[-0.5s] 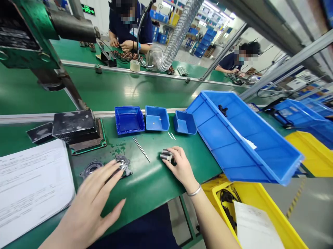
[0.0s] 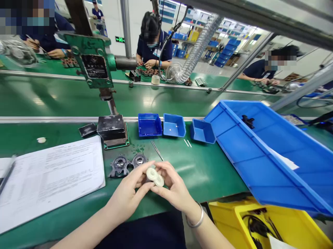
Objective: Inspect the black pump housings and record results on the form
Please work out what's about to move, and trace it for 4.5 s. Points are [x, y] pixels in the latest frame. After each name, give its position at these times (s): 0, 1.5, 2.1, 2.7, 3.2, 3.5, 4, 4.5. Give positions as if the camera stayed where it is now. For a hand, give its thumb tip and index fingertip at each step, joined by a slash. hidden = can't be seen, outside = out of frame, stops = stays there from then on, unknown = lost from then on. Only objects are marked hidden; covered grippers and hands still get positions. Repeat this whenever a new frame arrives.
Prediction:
rotor with white impeller: [152, 174] [134, 174] [106, 161] [118, 162] [123, 162] hidden hidden hidden
rotor with white impeller: [159, 181] [152, 175] [162, 162] [140, 160] [140, 163] [140, 163] [140, 163] hidden
thin white shaft: [189, 143] [189, 143] [189, 143] [189, 143] [188, 144] [188, 145] [187, 146] [191, 150]
thin white shaft: [186, 142] [186, 142] [186, 142] [186, 142] hidden hidden hidden [184, 154]
left hand: [150, 183]/[154, 163] [135, 172]/[140, 166] [112, 161]/[111, 151] [121, 168]/[123, 157] [144, 158]/[147, 146] [176, 133]/[175, 131] [181, 132]/[178, 128] [192, 152]/[189, 150]
right hand: [154, 191]/[155, 166] [156, 169]/[150, 165] [164, 158]/[162, 155] [138, 167]/[138, 155] [188, 145]/[185, 147] [187, 147]/[185, 150] [193, 144]/[190, 147] [199, 154]/[196, 156]

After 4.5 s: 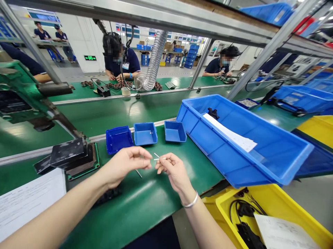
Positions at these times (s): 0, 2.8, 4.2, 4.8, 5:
black pump cover with spout: hidden hidden [282, 248] [264, 228] [217, 207]
white paper sheet: [284, 234] outside outside outside outside
right hand: [161, 158]/[161, 160] [259, 212]/[253, 207] outside [307, 248]/[297, 246] outside

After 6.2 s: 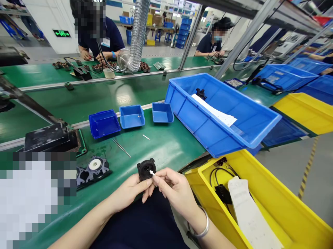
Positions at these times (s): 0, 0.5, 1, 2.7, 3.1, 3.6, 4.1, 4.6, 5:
black pump cover with spout: [147, 169] [144, 169] [144, 170] [141, 148] [146, 145] [146, 145] [146, 145] [148, 142] [146, 141]
black pump cover with spout: hidden hidden hidden hidden hidden [231, 202] [230, 197] [191, 159] [181, 151]
thin white shaft: [152, 173] [149, 174] [148, 174] [143, 144] [153, 143] [153, 143] [153, 143] [155, 138] [151, 139]
white paper sheet: [252, 216] [252, 216] [252, 216] [259, 224] [260, 230] [261, 244] [270, 247] [243, 197] [243, 197]
left hand: [153, 178]/[150, 192] [150, 177]/[143, 193] [149, 179]/[142, 193] [149, 160]/[152, 154] unknown
right hand: [155, 178]/[154, 182] [153, 179]/[153, 185] [152, 177]/[153, 187] [226, 185]/[227, 183] [221, 197]/[223, 182] [236, 200]/[237, 194] [236, 197]/[234, 199] [197, 166]/[195, 162] [154, 137]/[155, 135]

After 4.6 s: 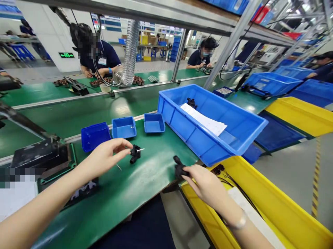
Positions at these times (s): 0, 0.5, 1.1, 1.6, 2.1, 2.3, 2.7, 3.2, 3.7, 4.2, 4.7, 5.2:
black pump cover with spout: [180, 169] [171, 161] [161, 151] [161, 151] [161, 151] [161, 151] [161, 151] [161, 151] [162, 152] [162, 160] [159, 170] [155, 174]
thin white shaft: [140, 149] [141, 149] [135, 155] stops
thin white shaft: hidden hidden [142, 142] [150, 141] [142, 161] [131, 179] [123, 188] [133, 185] [179, 171] [181, 175] [167, 181] [163, 182]
left hand: [130, 152]/[130, 149] [138, 159]/[140, 147] [130, 127]/[131, 125] [138, 125]/[136, 124] [127, 183]/[124, 180] [122, 182]/[122, 185] [123, 183]/[121, 187] [134, 183]/[129, 185] [172, 167]/[169, 151] [165, 170]/[166, 157] [155, 166]/[161, 165] [150, 169]/[159, 169]
right hand: [186, 177]/[185, 172] [145, 147]/[146, 146] [145, 143]/[142, 145] [150, 138]/[148, 139] [142, 163]/[140, 164] [133, 183]/[135, 187] [125, 189]/[128, 198] [136, 188]/[136, 195] [181, 176]/[177, 178] [182, 177]/[179, 180] [171, 185]/[168, 189] [169, 187]/[165, 191]

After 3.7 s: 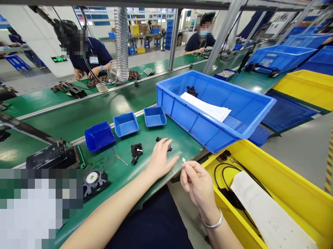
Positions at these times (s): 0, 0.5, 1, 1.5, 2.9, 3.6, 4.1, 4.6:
black pump housing base: [95, 182] [95, 182] [95, 182] [95, 182] [95, 182] [95, 182] [106, 186] [110, 192]
rotor with white impeller: [92, 178] [92, 178] [92, 178] [92, 178] [92, 178] [92, 178] [101, 183] [109, 188]
black pump cover with spout: [165, 145] [167, 153] [164, 163] [161, 166] [145, 172] [114, 177] [118, 168] [108, 174]
thin white shaft: [184, 160] [187, 164] [173, 171] [170, 172] [144, 182] [119, 185] [100, 187] hidden
left hand: [177, 158]/[173, 143] [171, 161]/[170, 149] [160, 159]/[166, 157] [156, 162]/[164, 161] [140, 180]/[144, 168] [107, 200]/[87, 175] [104, 195]/[104, 169] [113, 203]/[102, 177]
right hand: [186, 165]/[183, 168] [188, 167]/[185, 170] [177, 175]/[174, 179] [175, 177]/[171, 181] [147, 181]/[147, 187] [98, 190]/[102, 180] [106, 175]/[107, 169] [94, 179]/[96, 173]

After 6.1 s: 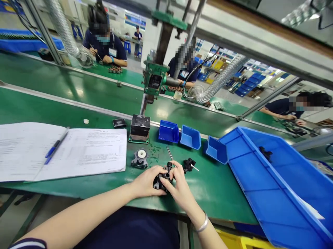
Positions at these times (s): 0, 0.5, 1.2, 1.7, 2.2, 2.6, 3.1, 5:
black pump housing base: [161, 182] [143, 123] [147, 119] [148, 119] [147, 119] [145, 122] [160, 188] outside
black pump cover with spout: [166, 176] [144, 115] [148, 113] [149, 114] [148, 113] [148, 115] [163, 179] outside
press lever with red knob: [188, 38] [188, 38] [178, 100] [177, 106] [176, 105] [177, 105] [209, 44] hidden
left hand: [166, 197]/[168, 175] [148, 127]/[143, 113] [152, 122]/[147, 110] [152, 123]/[147, 111] [152, 122]/[146, 110] [152, 121]/[145, 111] [162, 194]/[162, 173] unknown
right hand: [164, 179]/[172, 181] [207, 58]/[216, 49] [168, 132]/[176, 143] [160, 131]/[166, 141] [159, 131]/[165, 142] [161, 133]/[168, 143] [225, 64]/[214, 37] outside

